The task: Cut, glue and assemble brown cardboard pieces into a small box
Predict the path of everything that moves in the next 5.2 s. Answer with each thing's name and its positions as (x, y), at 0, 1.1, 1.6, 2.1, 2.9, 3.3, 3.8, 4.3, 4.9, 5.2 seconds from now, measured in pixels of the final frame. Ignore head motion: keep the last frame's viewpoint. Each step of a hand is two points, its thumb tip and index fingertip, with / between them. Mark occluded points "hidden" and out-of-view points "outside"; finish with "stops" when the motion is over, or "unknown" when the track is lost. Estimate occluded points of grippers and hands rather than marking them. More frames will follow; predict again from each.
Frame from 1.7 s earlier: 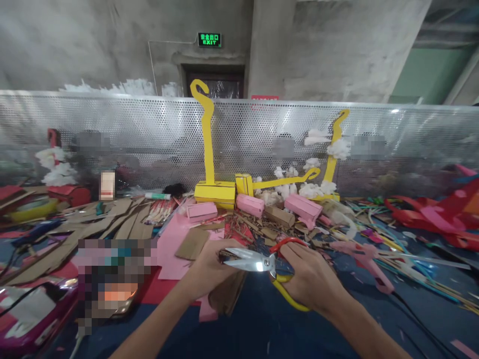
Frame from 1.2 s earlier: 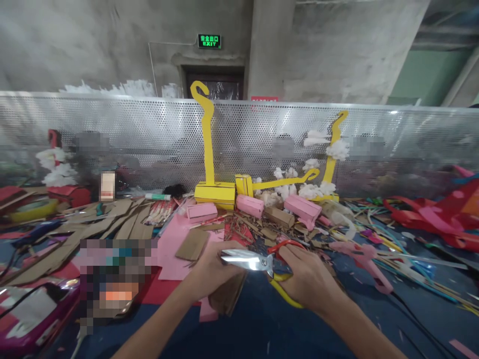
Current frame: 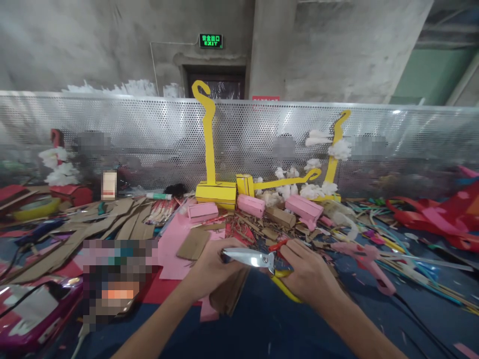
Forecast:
red and yellow handled scissors: (269, 261) (282, 246) stops
small flat brown cardboard piece: (226, 257) (265, 252) (266, 253) (263, 256) (257, 258) (261, 252) (265, 250) (263, 254) (264, 258) (265, 258)
folded brown cardboard box body: (228, 292) (242, 271) hidden hidden (237, 255) (243, 256) (238, 252) (240, 257) stops
left hand: (246, 262)/(250, 256) (255, 290)/(256, 258) unknown
right hand: (267, 264)/(279, 268) (269, 252)/(267, 251) (273, 252)/(272, 250) (271, 256)/(270, 256) (262, 261)/(265, 264) (266, 254)/(266, 258) (268, 253)/(266, 260) (267, 253)/(268, 268) (263, 257)/(266, 279) (264, 257)/(265, 276)

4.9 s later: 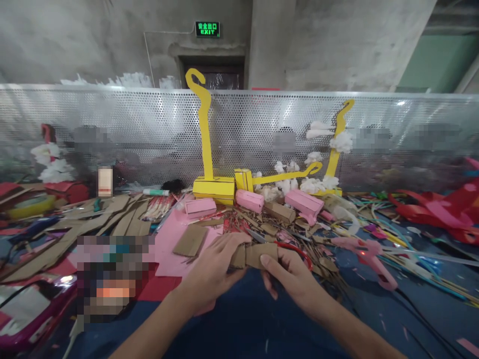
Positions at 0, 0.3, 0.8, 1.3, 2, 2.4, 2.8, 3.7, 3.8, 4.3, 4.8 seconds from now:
small flat brown cardboard piece: (262, 255) (262, 255) (263, 255) (263, 253) (263, 256) (264, 254) (264, 252) (267, 245) (265, 249) (234, 234) (226, 230)
folded brown cardboard box body: (238, 256) (238, 256) (240, 258) (239, 256) (240, 260) (240, 257) (239, 258) (228, 254) (223, 283) stops
left hand: (245, 265)/(252, 243) (253, 271)/(252, 244) (253, 272)/(251, 243) (250, 270)/(251, 243) (252, 275)/(251, 244) (253, 274)/(250, 243) (251, 272)/(250, 244) (244, 254)/(238, 254) (239, 245)/(239, 258) (238, 237)/(235, 226) (231, 228)/(223, 215)
right hand: (260, 254)/(264, 276) (261, 254)/(263, 274) (261, 255)/(260, 271) (263, 252)/(264, 269) (261, 256)/(260, 274) (262, 251)/(264, 270) (263, 251)/(263, 267) (266, 247)/(268, 256) (264, 252)/(265, 259) (272, 255)/(271, 249) (291, 259)/(285, 248)

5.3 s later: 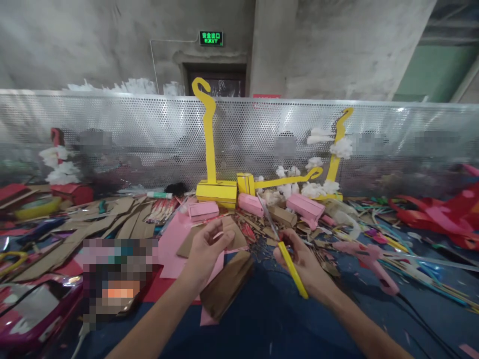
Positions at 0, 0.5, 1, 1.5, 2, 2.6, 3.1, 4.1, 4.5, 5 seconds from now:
red and yellow handled scissors: (280, 244) (266, 254) (269, 259) (270, 254) (268, 256) (271, 256) (270, 258) (271, 258) (273, 257) (270, 260)
left hand: (235, 231)/(232, 221) (240, 237)/(239, 230) (242, 242)/(242, 235) (240, 237)/(238, 231) (242, 239)/(242, 233) (242, 239)/(241, 234) (241, 239)/(240, 233) (242, 243)/(244, 235) stops
right hand: (269, 251)/(275, 244) (263, 267)/(272, 250) (265, 269)/(280, 259) (263, 263)/(277, 258) (263, 266)/(276, 257) (261, 263)/(278, 264) (259, 267)/(276, 263) (261, 266)/(276, 263) (263, 263)/(281, 267) (259, 271)/(275, 266)

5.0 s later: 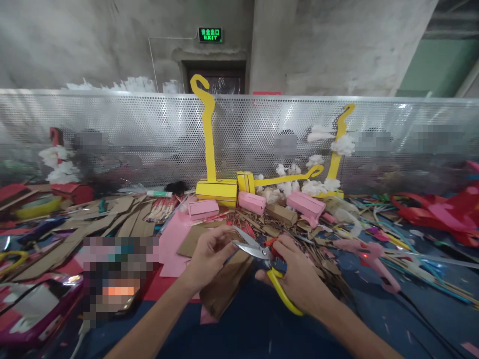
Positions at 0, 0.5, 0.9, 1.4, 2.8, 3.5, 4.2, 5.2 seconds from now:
red and yellow handled scissors: (269, 258) (269, 257) (270, 256) (269, 257) (268, 248) (269, 249) (269, 253) (272, 253)
left hand: (241, 243)/(243, 237) (242, 242)/(244, 238) (240, 241)/(241, 234) (241, 244)/(244, 237) (238, 237)/(234, 238) (238, 237)/(238, 233) (239, 238)/(239, 233) (240, 242)/(242, 239)
right hand: (258, 269)/(274, 264) (257, 263)/(279, 267) (258, 265)/(277, 266) (256, 266)/(274, 265) (265, 260)/(270, 249) (265, 258)/(275, 254) (263, 260)/(276, 260) (266, 257)/(279, 262)

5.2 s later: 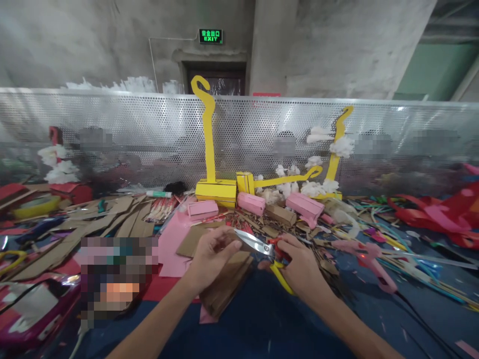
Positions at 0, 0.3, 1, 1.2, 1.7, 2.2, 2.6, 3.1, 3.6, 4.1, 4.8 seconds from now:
red and yellow handled scissors: (272, 253) (270, 255) (269, 258) (270, 259) (276, 249) (269, 251) (261, 260) (263, 259) (266, 257) (264, 262) (268, 257)
small flat brown cardboard piece: (232, 238) (232, 237) (229, 239) (231, 238) (228, 222) (225, 225) (224, 227) (224, 229) (223, 229) (225, 230) (225, 233)
left hand: (241, 242)/(242, 239) (241, 241)/(241, 237) (241, 244)/(242, 239) (242, 243)/(242, 237) (225, 225)/(231, 222) (232, 228)/(227, 222) (235, 235)/(231, 225) (236, 234)/(234, 226) (233, 232)/(231, 224) (237, 237)/(235, 227) (237, 236)/(232, 231)
right hand: (266, 257)/(279, 262) (263, 262)/(273, 256) (258, 264)/(277, 267) (260, 261)/(280, 269) (264, 249)/(277, 257) (260, 259)/(270, 257) (257, 274)/(267, 266) (255, 276)/(274, 274) (257, 271)/(269, 263) (253, 278)/(274, 273) (260, 263)/(280, 269)

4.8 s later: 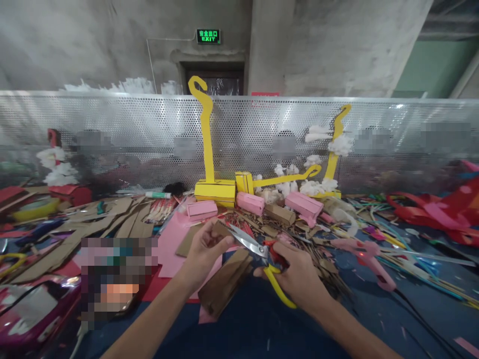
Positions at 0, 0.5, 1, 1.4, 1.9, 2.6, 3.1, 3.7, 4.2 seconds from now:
left hand: (234, 236)/(229, 231) (235, 236)/(231, 228) (227, 227)/(227, 224) (225, 226)/(224, 224) (233, 232)/(231, 224) (237, 238)/(236, 233) (238, 237)/(237, 232) (236, 236)/(235, 232) (239, 240)/(237, 236)
right hand: (258, 263)/(278, 268) (259, 261)/(282, 270) (262, 255)/(271, 255) (258, 259)/(267, 256) (256, 267)/(265, 261) (251, 274)/(270, 272) (254, 271)/(275, 272) (260, 264)/(267, 257) (258, 266)/(273, 268)

